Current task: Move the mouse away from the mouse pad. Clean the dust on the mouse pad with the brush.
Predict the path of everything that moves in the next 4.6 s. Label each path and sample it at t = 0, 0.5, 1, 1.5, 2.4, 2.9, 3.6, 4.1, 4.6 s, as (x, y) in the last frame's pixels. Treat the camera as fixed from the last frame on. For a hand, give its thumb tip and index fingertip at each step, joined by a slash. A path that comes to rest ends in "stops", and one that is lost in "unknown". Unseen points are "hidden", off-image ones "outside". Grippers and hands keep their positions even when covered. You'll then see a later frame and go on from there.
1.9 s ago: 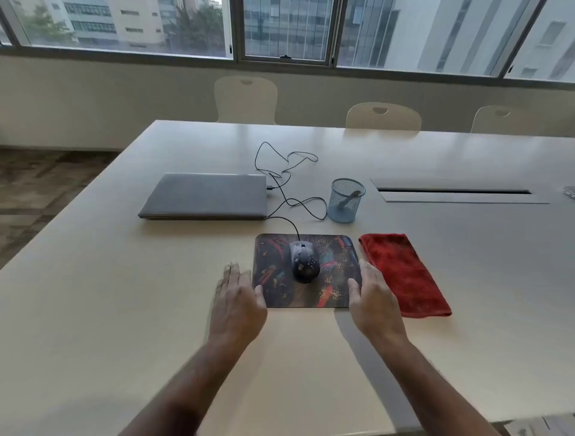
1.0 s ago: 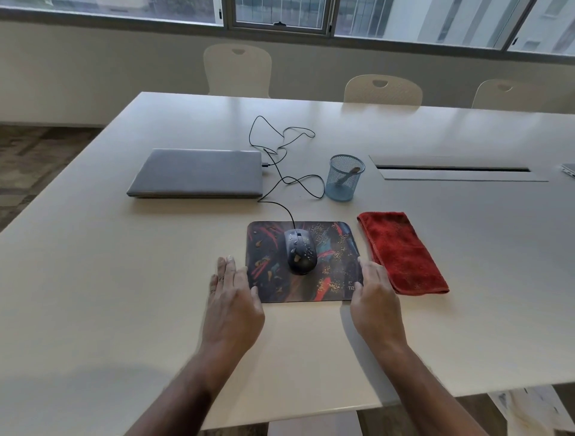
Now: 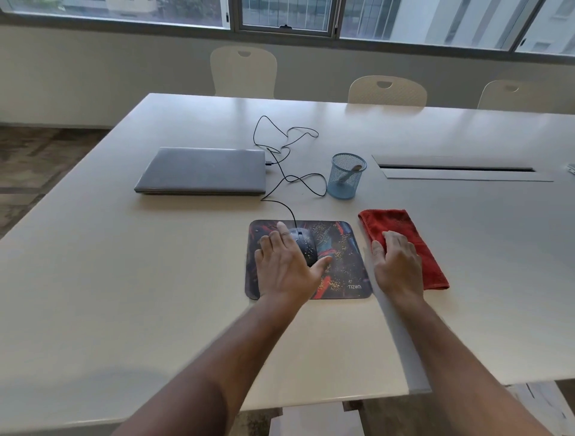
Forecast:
black wired mouse: (305, 247) (295, 243) (225, 248) (177, 249) stops
small wooden-handled brush: (349, 174) (349, 174) (349, 174) (349, 174) (349, 174) (349, 174) (352, 170) (355, 160) (365, 155)
left hand: (333, 257)/(276, 224) (307, 250)/(271, 220) (236, 258)/(198, 235) (194, 256)/(151, 241) (246, 233)/(217, 204) (314, 201)/(308, 171) (330, 187)/(341, 162) (326, 188)/(340, 162) (308, 203)/(315, 194)
right hand: (377, 245)/(385, 236) (376, 245)/(385, 236) (377, 246)/(385, 236) (378, 246)/(384, 237) (376, 246)/(382, 234) (370, 198)/(375, 197) (357, 172)/(352, 165) (359, 156)/(354, 157) (375, 152)/(378, 150)

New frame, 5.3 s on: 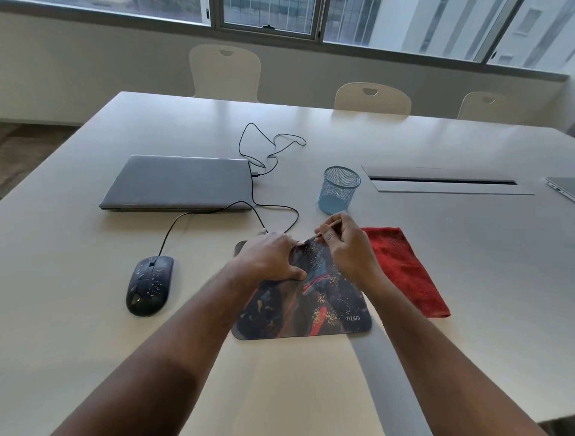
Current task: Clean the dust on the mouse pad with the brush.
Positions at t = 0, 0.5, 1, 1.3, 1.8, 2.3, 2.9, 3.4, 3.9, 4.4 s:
small wooden-handled brush: (323, 231) (318, 233) (333, 238) (331, 235) (349, 230) (358, 226) (348, 241) (346, 230) (345, 225) (334, 229)
right hand: (320, 226)/(323, 229) (317, 223)/(321, 228) (332, 217)/(335, 224) (335, 219)/(335, 226) (351, 213)/(352, 223) (359, 217)/(360, 226) (351, 219)/(353, 231) (352, 211)/(354, 222) (345, 214)/(347, 223) (337, 216)/(339, 225)

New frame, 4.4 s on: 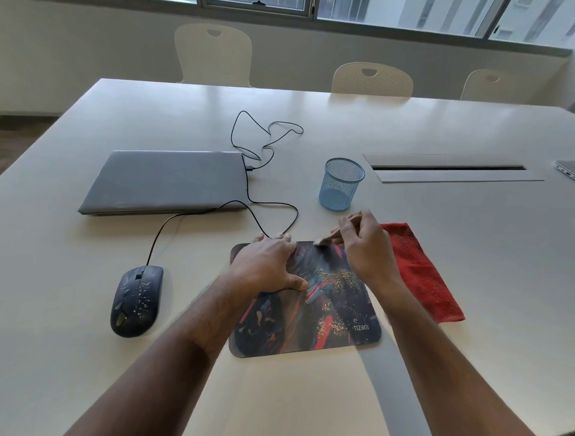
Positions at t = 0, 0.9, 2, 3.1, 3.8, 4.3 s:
small wooden-handled brush: (339, 231) (327, 239) (347, 230) (322, 252) (342, 255) (355, 255)
right hand: (342, 216)/(344, 226) (332, 220)/(338, 232) (352, 213)/(355, 223) (325, 222)/(331, 234) (343, 231)/(348, 243) (363, 226)/(366, 236)

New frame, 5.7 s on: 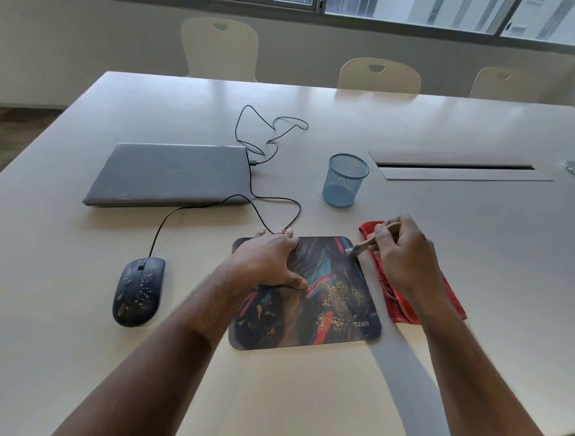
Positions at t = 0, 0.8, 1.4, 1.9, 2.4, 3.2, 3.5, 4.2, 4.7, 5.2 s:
small wooden-handled brush: (372, 240) (368, 241) (359, 259) (355, 267) (351, 261) (341, 286) (341, 284) (333, 295) (334, 309) (330, 284)
right hand: (379, 225)/(382, 234) (374, 226)/(376, 236) (362, 235)/(367, 250) (358, 240)/(365, 252) (356, 234)/(360, 246) (342, 255)/(347, 263) (344, 263)/(347, 273) (337, 285)/(335, 290) (337, 299)/(337, 303) (334, 276)/(337, 282)

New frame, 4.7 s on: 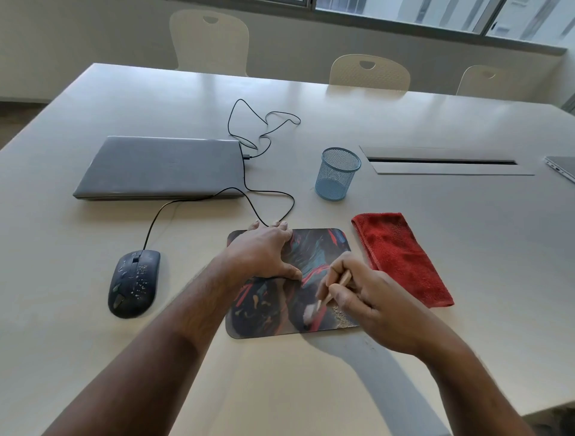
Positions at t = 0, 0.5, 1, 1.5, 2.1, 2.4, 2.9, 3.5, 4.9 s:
small wooden-handled brush: (330, 295) (325, 273) (331, 291) (338, 283) (354, 264) (373, 259) (377, 263) (372, 282) (375, 291)
right hand: (332, 285)/(332, 290) (329, 265)/(331, 270) (327, 277)/(332, 283) (338, 265)/(338, 272) (360, 255)/(362, 264) (383, 245)/(382, 253) (386, 248)/(388, 257) (378, 256)/(381, 270) (371, 267)/(371, 276)

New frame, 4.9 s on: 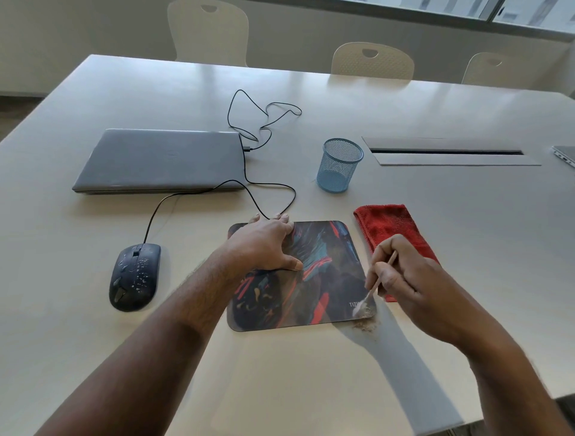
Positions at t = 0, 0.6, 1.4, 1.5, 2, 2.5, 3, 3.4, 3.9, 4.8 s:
small wooden-handled brush: (377, 283) (384, 278) (374, 283) (378, 293) (375, 269) (339, 294) (369, 282) (397, 262) (388, 277) (373, 256)
right hand: (373, 259)/(373, 269) (391, 258)/(392, 268) (375, 263)/(377, 274) (380, 260)/(383, 272) (383, 245)/(382, 256) (348, 279)/(347, 288) (377, 270)/(376, 279) (402, 244)/(401, 252) (395, 252)/(395, 263) (378, 223)/(380, 228)

